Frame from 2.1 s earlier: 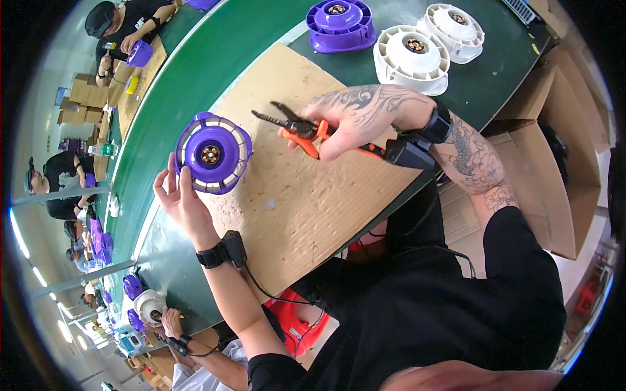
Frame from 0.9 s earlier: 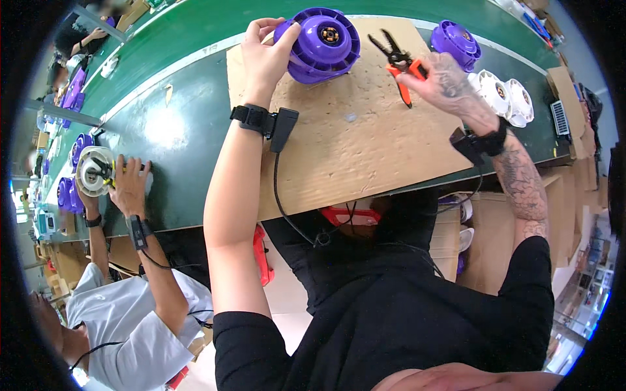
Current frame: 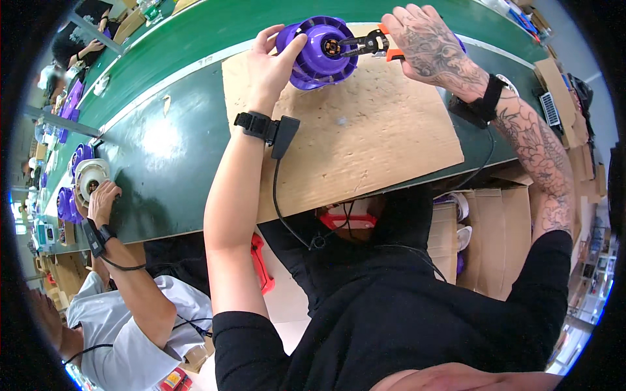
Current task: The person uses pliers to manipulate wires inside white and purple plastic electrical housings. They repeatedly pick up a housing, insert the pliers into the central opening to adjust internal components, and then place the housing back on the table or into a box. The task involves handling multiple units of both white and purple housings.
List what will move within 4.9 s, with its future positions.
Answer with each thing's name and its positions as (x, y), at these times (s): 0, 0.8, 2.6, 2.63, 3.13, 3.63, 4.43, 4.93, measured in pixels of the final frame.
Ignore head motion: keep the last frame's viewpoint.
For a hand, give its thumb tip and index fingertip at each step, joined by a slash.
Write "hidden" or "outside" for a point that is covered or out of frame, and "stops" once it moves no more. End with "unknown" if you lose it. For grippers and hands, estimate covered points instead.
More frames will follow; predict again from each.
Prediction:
orange-handled pliers: (379, 42) (358, 41) (356, 48) (358, 48) (352, 47) (358, 46) (354, 52) (350, 52)
purple plastic housing: (321, 52) (319, 57) (308, 57) (311, 56) (312, 54) (317, 50) (314, 56) (310, 56)
small copper-wound motor stator: (332, 47) (332, 48) (318, 52) (321, 51) (328, 49) (335, 47) (327, 54) (326, 53)
left hand: (304, 37)/(285, 27) (301, 38)/(284, 31) (284, 36)/(276, 31) (285, 36)/(277, 31) (293, 36)/(283, 30) stops
right hand: (397, 53)/(395, 29) (395, 65)/(375, 22) (379, 73)/(378, 38) (381, 73)/(379, 38) (376, 73)/(359, 35) (377, 71)/(378, 43) (381, 80)/(376, 47) (379, 84)/(377, 48)

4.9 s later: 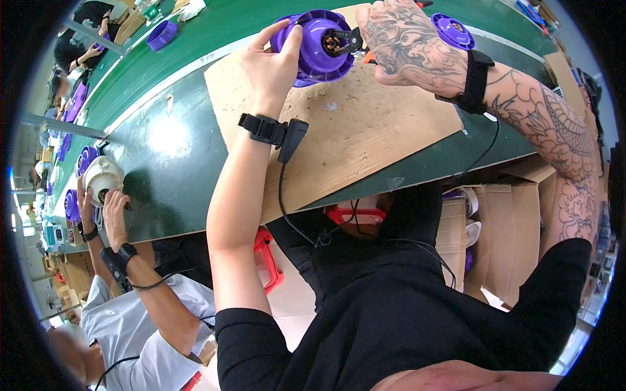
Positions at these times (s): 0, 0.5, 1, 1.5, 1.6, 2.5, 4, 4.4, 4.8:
orange-handled pliers: (356, 40) (362, 40) (366, 41) (349, 44) (354, 42) (362, 53) (401, 42) (388, 42) (391, 53)
purple plastic housing: (316, 47) (314, 39) (319, 46) (309, 51) (314, 49) (308, 43) (313, 58) (352, 97) (352, 97)
small copper-wound motor stator: (333, 43) (336, 40) (332, 42) (324, 45) (329, 43) (333, 50) (383, 9) outside (466, 2)
left hand: (303, 27)/(292, 22) (310, 22)/(292, 13) (295, 24)/(284, 20) (296, 26)/(282, 22) (291, 28)/(280, 24) (311, 27)/(295, 16) (286, 42)/(292, 43) (330, 62)/(317, 47) (361, 35)/(366, 21)
right hand: (386, 70)/(382, 35) (387, 68)/(398, 58) (388, 68)/(392, 39) (380, 66)/(380, 33) (378, 68)/(379, 38) (378, 80)/(394, 70) (411, 73)/(410, 71) (393, 63)/(400, 65) (404, 77)/(395, 74)

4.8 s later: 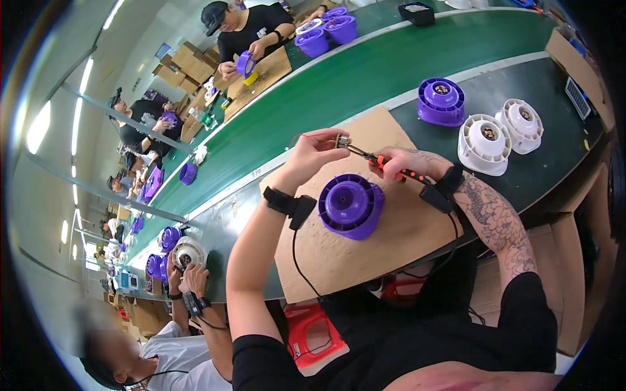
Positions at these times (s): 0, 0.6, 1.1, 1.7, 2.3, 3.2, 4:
orange-handled pliers: (372, 157) (387, 134) (385, 136) (385, 134) (387, 133) (384, 133) (532, 269)
purple plastic housing: (350, 205) (350, 205) (350, 205) (350, 205) (350, 195) (320, 100) (320, 100)
small copper-wound motor stator: (342, 142) (296, 122) (292, 100) (293, 93) stops
left hand: (344, 151)/(347, 134) (303, 125)/(296, 131) (298, 103)/(290, 104) (329, 202)/(335, 185) (331, 177)/(339, 171) (351, 170)/(353, 170) (345, 166)/(347, 166)
right hand: (386, 177)/(382, 174) (400, 140)/(389, 155) (401, 143)/(386, 159) (397, 138)/(387, 156) (397, 139)/(386, 156) (392, 140)/(382, 155) (527, 284)/(524, 272)

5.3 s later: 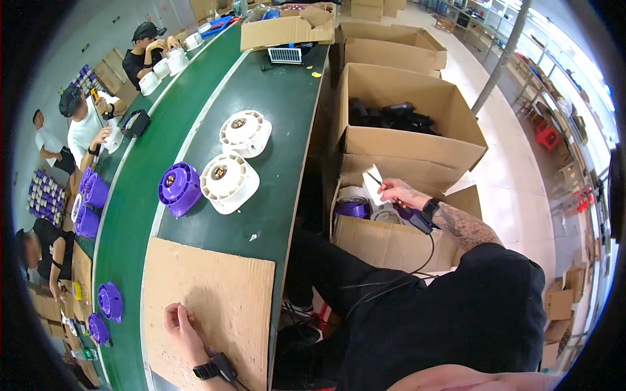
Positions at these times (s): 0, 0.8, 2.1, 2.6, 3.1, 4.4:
orange-handled pliers: (382, 186) (153, 277) (174, 287) (167, 314) (163, 308) (162, 300)
white plastic housing: (375, 186) (165, 320) (175, 328) (173, 337) (167, 338) (156, 330)
left hand: (182, 305)/(184, 306) (153, 342)/(150, 323) (152, 342)/(154, 329) (152, 348)/(154, 340) (153, 350)/(147, 342) (169, 338)/(147, 336)
right hand: (384, 199)/(384, 195) (169, 277)/(162, 292) (196, 304)/(180, 296) (183, 305)/(157, 296) (180, 299)/(157, 290) (177, 291)/(160, 282)

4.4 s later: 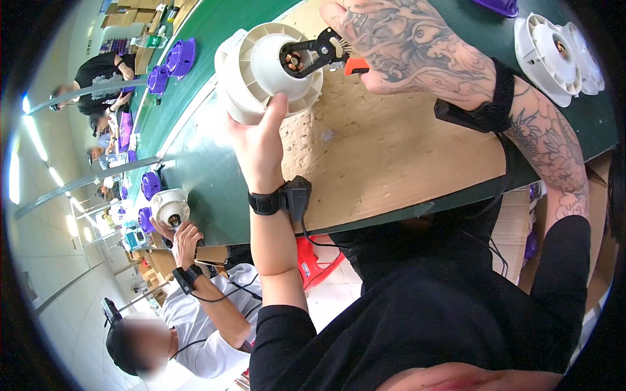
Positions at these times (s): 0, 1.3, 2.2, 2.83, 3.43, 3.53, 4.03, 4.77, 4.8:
orange-handled pliers: (332, 47) (340, 67) (329, 83) (325, 89) (335, 69) (330, 72) (327, 68) (339, 46) (340, 44)
white plastic housing: (271, 72) (257, 77) (246, 82) (242, 86) (265, 71) (265, 75) (267, 74) (267, 54) (266, 50)
left hand: (281, 96)/(247, 69) (282, 109)/(248, 82) (258, 93)/(189, 94) (245, 101)/(185, 104) (258, 80)/(213, 76) (260, 79)/(215, 75) (246, 81)/(215, 77) (290, 77)/(238, 54) (279, 77)/(232, 60)
right hand: (369, 56)/(358, 25) (368, 100)/(378, 92) (348, 119)/(369, 116) (347, 125)/(356, 129) (363, 93)/(355, 58) (362, 89)/(348, 50) (362, 84)/(348, 47) (358, 80)/(372, 69) (361, 79)/(375, 67)

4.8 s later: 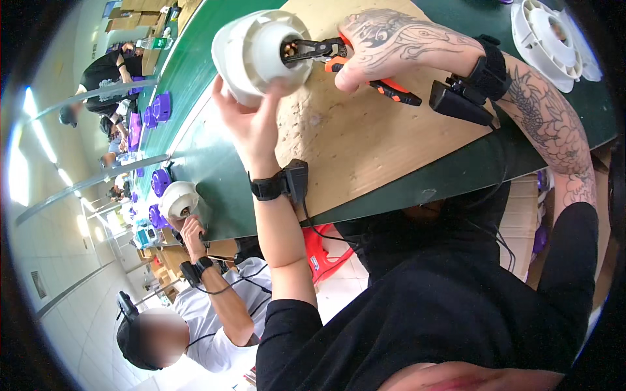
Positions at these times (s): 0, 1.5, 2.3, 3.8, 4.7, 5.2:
orange-handled pliers: (331, 49) (342, 63) (334, 70) (342, 59) stops
white plastic housing: (261, 56) (272, 74) (270, 78) (272, 74) (277, 74) (278, 73)
left hand: (275, 81)/(229, 66) (262, 81)/(242, 71) (265, 83)/(237, 73) (244, 79)/(234, 68) (260, 77)/(241, 67) (268, 77)/(244, 67)
right hand: (352, 83)/(367, 69) (372, 97)/(367, 75) (356, 95)/(353, 64) (380, 88)/(368, 59) (385, 92)/(356, 38) (380, 85)/(350, 33)

